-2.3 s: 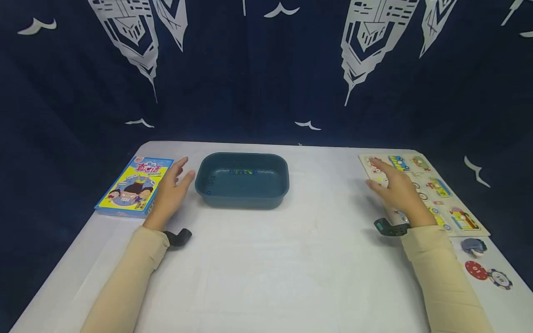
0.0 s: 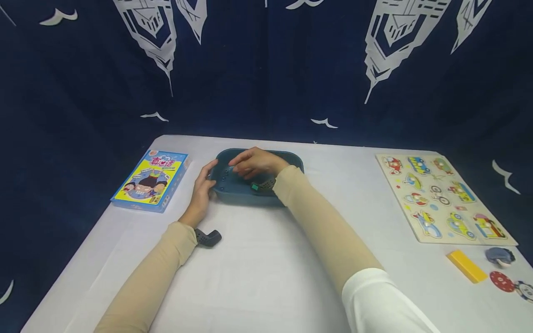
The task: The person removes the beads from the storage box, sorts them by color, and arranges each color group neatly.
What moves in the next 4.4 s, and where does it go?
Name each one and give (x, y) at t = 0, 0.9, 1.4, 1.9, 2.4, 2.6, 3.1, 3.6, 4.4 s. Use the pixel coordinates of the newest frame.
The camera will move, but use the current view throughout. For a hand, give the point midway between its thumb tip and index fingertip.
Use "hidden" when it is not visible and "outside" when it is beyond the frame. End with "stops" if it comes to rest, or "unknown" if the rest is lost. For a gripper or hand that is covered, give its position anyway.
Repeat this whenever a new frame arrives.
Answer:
blue glass bead: hidden hidden (228, 169) (272, 155) (319, 158) (318, 168) (314, 174) stops
right hand: (239, 168) (230, 179) (236, 169) (278, 158) (324, 161) (323, 169) (319, 175) (321, 169) (277, 161)

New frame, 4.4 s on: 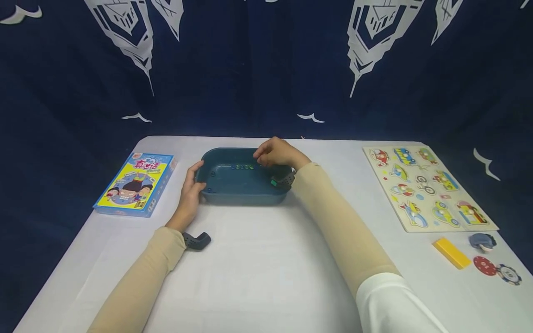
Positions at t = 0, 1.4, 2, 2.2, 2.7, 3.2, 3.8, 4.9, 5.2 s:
blue glass bead: hidden (254, 172) (276, 151) (301, 144) (310, 164) (307, 170) stops
right hand: (264, 159) (263, 172) (282, 153) (306, 148) (316, 165) (314, 170) (299, 153) (287, 192) (287, 191)

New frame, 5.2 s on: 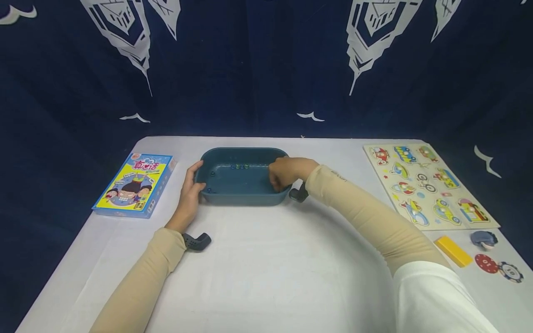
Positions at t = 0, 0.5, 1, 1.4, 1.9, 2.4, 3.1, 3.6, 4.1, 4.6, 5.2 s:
green glass bead: hidden (276, 174) (306, 166) (303, 175) stops
green glass bead: hidden hidden hidden hidden hidden hidden hidden hidden (246, 168) (246, 169) (286, 154)
right hand: (287, 191) (283, 176) (312, 167) (309, 175) (308, 176) (293, 146) (253, 138) (251, 162) (253, 170) (253, 168) (292, 156)

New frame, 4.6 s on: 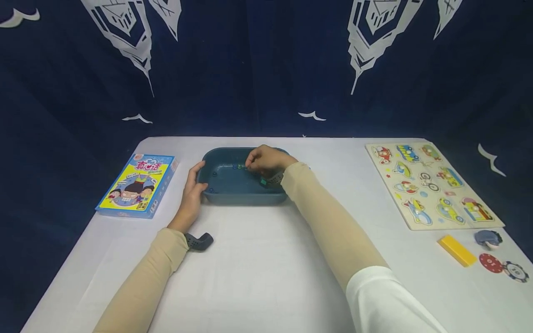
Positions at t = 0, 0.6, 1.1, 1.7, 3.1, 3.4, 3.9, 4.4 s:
green glass bead: (247, 168) (287, 153) (310, 174) stops
right hand: (254, 168) (293, 156) (315, 171) (318, 168) (278, 167) (280, 165) (279, 171) (279, 170)

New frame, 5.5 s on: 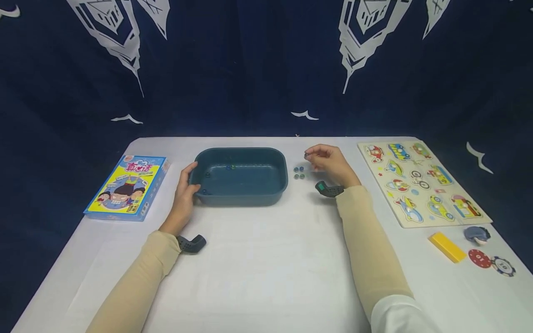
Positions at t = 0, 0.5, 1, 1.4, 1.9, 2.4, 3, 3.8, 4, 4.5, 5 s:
blue glass bead: (306, 154) (308, 164) stops
green glass bead: (232, 166) (232, 166) (232, 166) (232, 166) (232, 166) (232, 166) (232, 166) (233, 166) (241, 161) (293, 165) (311, 172)
right hand: (312, 157) (315, 165) (314, 168) (313, 158) (274, 144) (241, 149) (240, 167) (241, 166) (249, 161) (300, 164) (316, 174)

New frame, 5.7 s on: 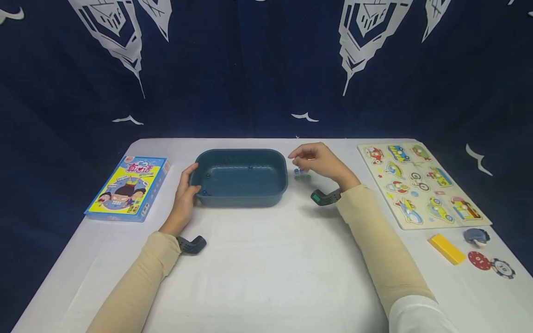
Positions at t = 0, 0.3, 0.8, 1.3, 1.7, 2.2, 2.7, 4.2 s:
blue glass bead: (250, 167) (250, 167) hidden hidden hidden (219, 171) (230, 157) (312, 168)
right hand: (298, 160) (273, 159) (262, 165) (253, 172) (243, 174) (231, 175) (241, 158) (319, 167)

